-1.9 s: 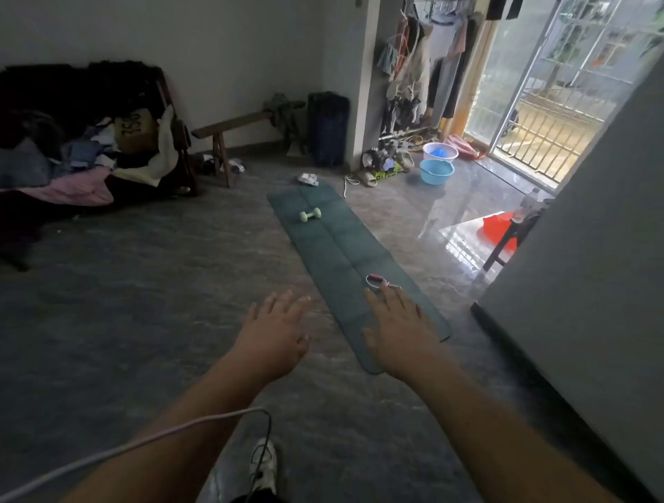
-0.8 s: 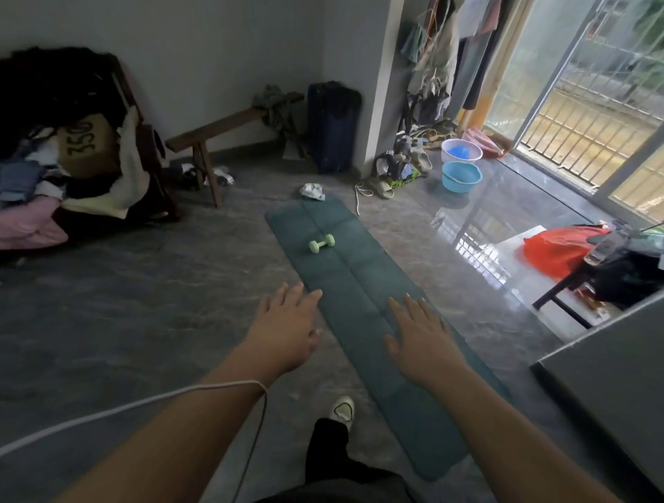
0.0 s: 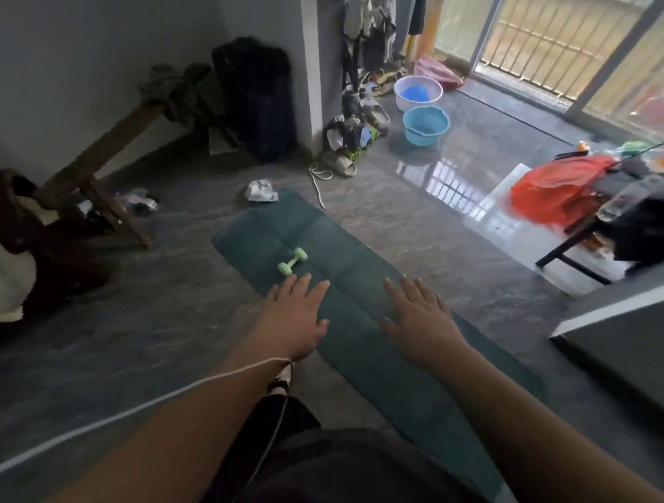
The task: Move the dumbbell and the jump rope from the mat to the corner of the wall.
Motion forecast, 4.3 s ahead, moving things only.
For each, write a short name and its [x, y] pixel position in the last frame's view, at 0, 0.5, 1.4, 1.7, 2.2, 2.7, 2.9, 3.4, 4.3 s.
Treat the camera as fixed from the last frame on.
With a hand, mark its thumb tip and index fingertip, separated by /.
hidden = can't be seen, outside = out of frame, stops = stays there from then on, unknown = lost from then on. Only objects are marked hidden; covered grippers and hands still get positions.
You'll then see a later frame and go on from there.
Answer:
pink jump rope: [441, 350] [441, 350] [441, 350] [441, 350] [434, 346] [406, 321] [384, 307] [322, 281] [314, 276]
left hand: [328, 315]/[325, 274] [356, 252]/[373, 232] [413, 347]/[424, 339] [411, 342]/[425, 335] [408, 340]/[420, 333] [395, 322]/[404, 312] [375, 305]/[377, 297] [317, 280]/[318, 269] [296, 265]/[296, 263]
right hand: [384, 314]/[389, 274] [388, 267]/[412, 253] [426, 357]/[439, 353] [432, 352]/[449, 351] [433, 349]/[438, 351] [407, 328]/[410, 325] [385, 312]/[387, 309] [325, 283]/[326, 282] [322, 282]/[320, 277]

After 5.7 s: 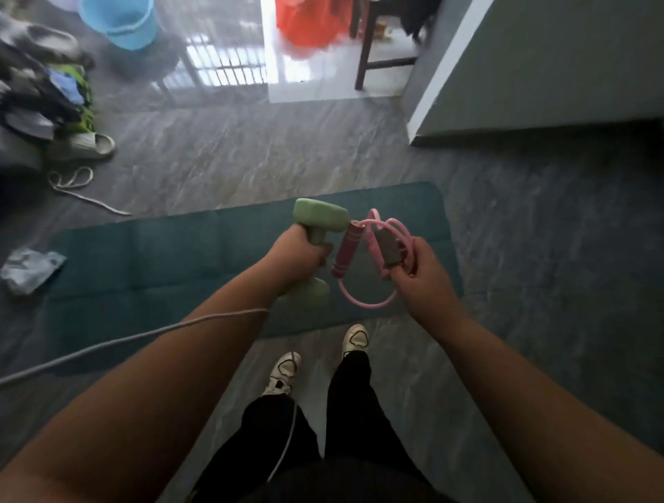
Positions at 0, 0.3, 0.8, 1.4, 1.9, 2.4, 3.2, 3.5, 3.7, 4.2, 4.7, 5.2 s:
light green dumbbell: [314, 249] [387, 292] outside outside outside outside outside outside outside outside outside outside
pink jump rope: [373, 256] [499, 347] outside outside outside outside outside outside outside outside outside outside
left hand: [329, 247]/[323, 244] [400, 289]/[401, 293] outside outside outside outside outside outside outside outside outside outside
right hand: [387, 267]/[390, 257] [516, 362]/[535, 333] outside outside outside outside outside outside outside outside outside outside

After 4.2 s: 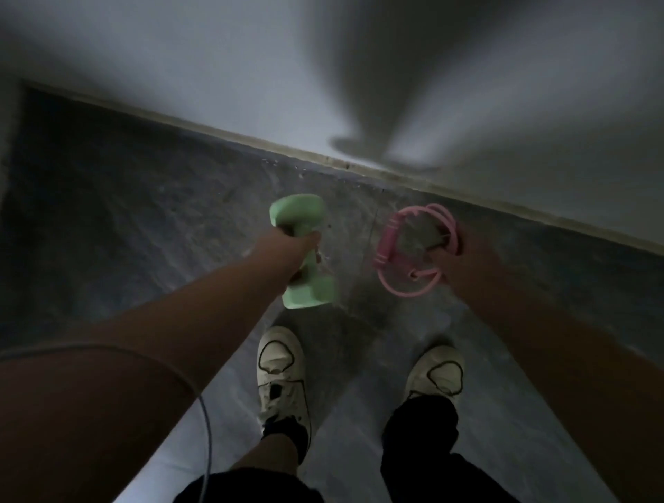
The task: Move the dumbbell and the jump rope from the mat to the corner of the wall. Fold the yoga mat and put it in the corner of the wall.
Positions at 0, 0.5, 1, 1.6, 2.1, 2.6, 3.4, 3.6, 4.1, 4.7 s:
light green dumbbell: [303, 252] [308, 224] [317, 208] [300, 185] [299, 196] [299, 196] [299, 196] [299, 196] hidden hidden
pink jump rope: [414, 248] [393, 225] [403, 224] [401, 223] [405, 224] [405, 224] [405, 224] [405, 224] hidden hidden
left hand: [321, 233]/[311, 241] [312, 208]/[304, 210] [318, 193]/[311, 201] [298, 171]/[296, 183] [313, 209]/[315, 210] [169, 266]/[153, 128] unknown
right hand: [421, 245]/[422, 239] [403, 229]/[400, 210] [420, 231]/[428, 227] [418, 234]/[419, 223] [424, 237]/[421, 230] [544, 350]/[511, 149] unknown

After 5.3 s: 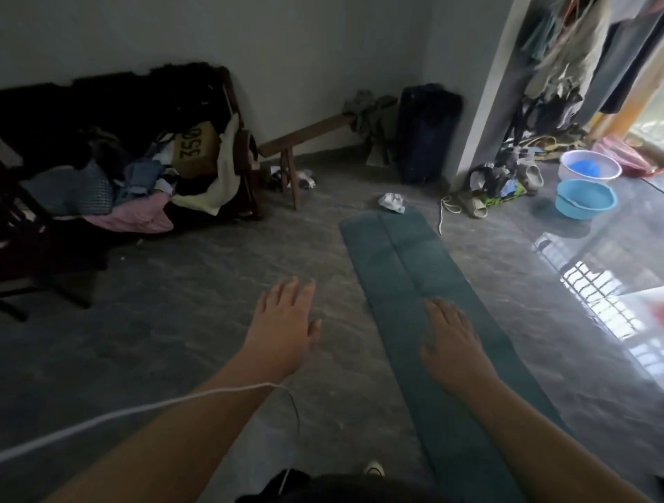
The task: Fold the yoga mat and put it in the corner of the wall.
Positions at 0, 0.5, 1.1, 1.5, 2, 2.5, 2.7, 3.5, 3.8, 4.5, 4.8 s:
green and teal yoga mat: [431, 311] [431, 311] [431, 311] [431, 311] [431, 311] [431, 311] [431, 311] [439, 319] [451, 305] [455, 316] [456, 317]
left hand: [319, 316]/[310, 277] [341, 207]/[341, 184] [422, 197]/[434, 189] [440, 258]/[452, 250] [414, 316]/[426, 313] [390, 340]/[406, 341] [391, 339]/[407, 340] [422, 307]/[428, 310] [449, 294]/[462, 291] [431, 319]/[447, 318] [430, 317]/[445, 320]
right hand: [421, 338]/[429, 297] [404, 243]/[416, 219] [449, 246]/[474, 238] [455, 298]/[475, 296] [420, 346]/[433, 343] [392, 365]/[407, 359] [393, 370]/[407, 362] [443, 347]/[447, 336] [474, 329]/[484, 320] [446, 349]/[457, 342] [447, 351]/[458, 341]

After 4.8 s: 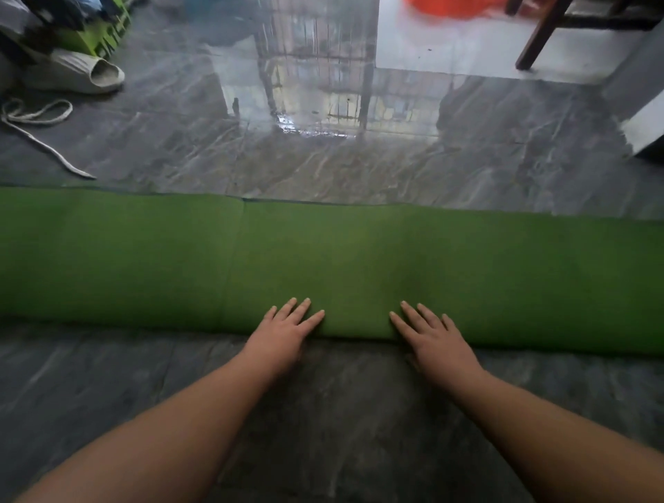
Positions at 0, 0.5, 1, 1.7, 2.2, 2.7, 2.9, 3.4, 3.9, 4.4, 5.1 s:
green and teal yoga mat: [322, 270] [322, 266] [355, 323] [355, 323] [355, 323] [485, 346] [489, 344] [510, 355] [471, 356] [362, 342] [356, 336]
left hand: [298, 337]/[322, 305] [301, 339]/[320, 299] [282, 374]/[322, 325] [414, 434]/[443, 378] [539, 440]/[553, 388] [528, 434]/[561, 400] [532, 436]/[561, 400] [550, 441]/[555, 399] [651, 358]/[628, 334] [487, 425]/[464, 382] [452, 437]/[457, 385]
right hand: [405, 350]/[392, 307] [421, 330]/[394, 303] [469, 390]/[433, 350] [525, 443]/[512, 399] outside outside outside outside outside outside/[601, 441] [487, 449]/[479, 406]

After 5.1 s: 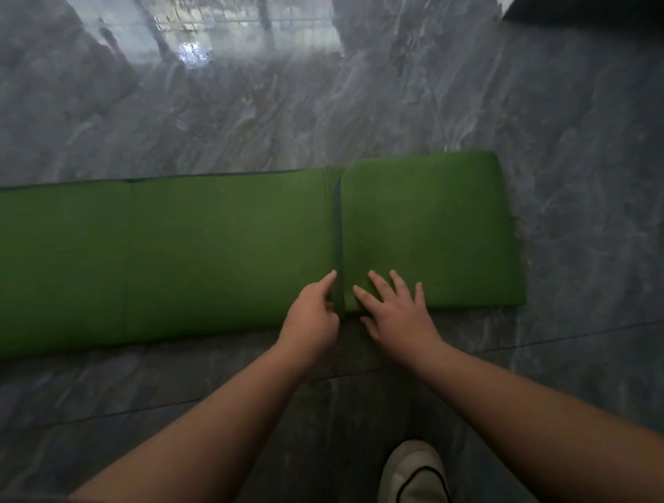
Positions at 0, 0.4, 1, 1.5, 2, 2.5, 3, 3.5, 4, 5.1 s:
green and teal yoga mat: [249, 253] [248, 251] [242, 244] [79, 228] outside [81, 249] [198, 257] [323, 264] [337, 254] [160, 258]
left hand: [326, 313]/[331, 270] [297, 320]/[302, 280] [303, 305]/[301, 253] [58, 205]/[52, 137] outside [155, 271]/[91, 172] [347, 325]/[374, 282] [401, 338]/[421, 295] [431, 282]/[430, 226] [120, 292]/[104, 277]
right hand: [363, 317]/[357, 284] [344, 318]/[351, 267] [354, 292]/[349, 259] [123, 198]/[108, 123] outside [120, 135]/[163, 151] [400, 261]/[400, 248] [519, 272]/[523, 257] [557, 253]/[566, 224] [163, 364]/[138, 314]

